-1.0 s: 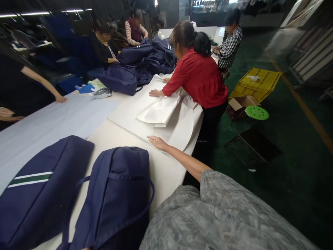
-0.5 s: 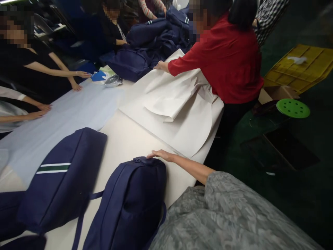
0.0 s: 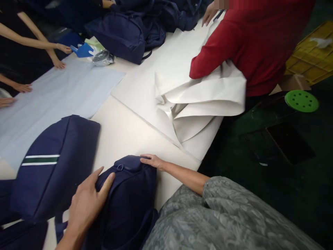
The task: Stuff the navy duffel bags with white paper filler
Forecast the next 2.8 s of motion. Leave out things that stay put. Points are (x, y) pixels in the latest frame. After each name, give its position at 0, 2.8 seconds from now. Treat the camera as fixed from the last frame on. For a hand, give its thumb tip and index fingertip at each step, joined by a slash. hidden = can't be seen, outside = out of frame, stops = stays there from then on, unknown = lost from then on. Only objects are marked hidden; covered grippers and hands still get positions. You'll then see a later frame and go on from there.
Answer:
stuffed navy duffel bag: (127, 205) outside
left hand: (107, 179)/(99, 171) outside
right hand: (142, 160)/(141, 157) (76, 232)/(95, 215)

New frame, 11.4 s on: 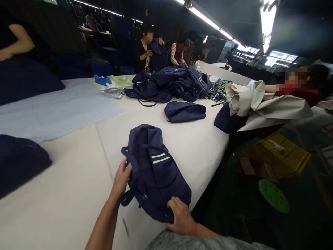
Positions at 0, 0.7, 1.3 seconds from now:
empty navy duffel bag: (155, 174) (135, 199) outside
right hand: (169, 226)/(168, 210) (121, 173)/(126, 159) (146, 235)/(137, 220)

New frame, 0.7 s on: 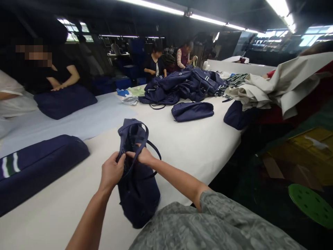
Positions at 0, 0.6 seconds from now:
empty navy duffel bag: (137, 175) (109, 222)
left hand: (126, 156)/(125, 159) (50, 213)/(54, 207)
right hand: (128, 155)/(133, 147) (146, 204)/(141, 194)

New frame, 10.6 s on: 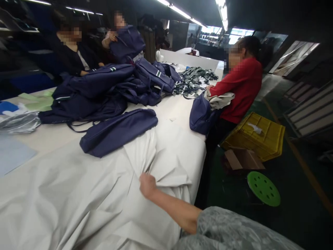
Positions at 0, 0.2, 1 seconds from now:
large white paper sheet: (99, 201) (91, 234) outside
right hand: (146, 181)/(143, 180) (127, 230)/(126, 230) outside/(95, 241)

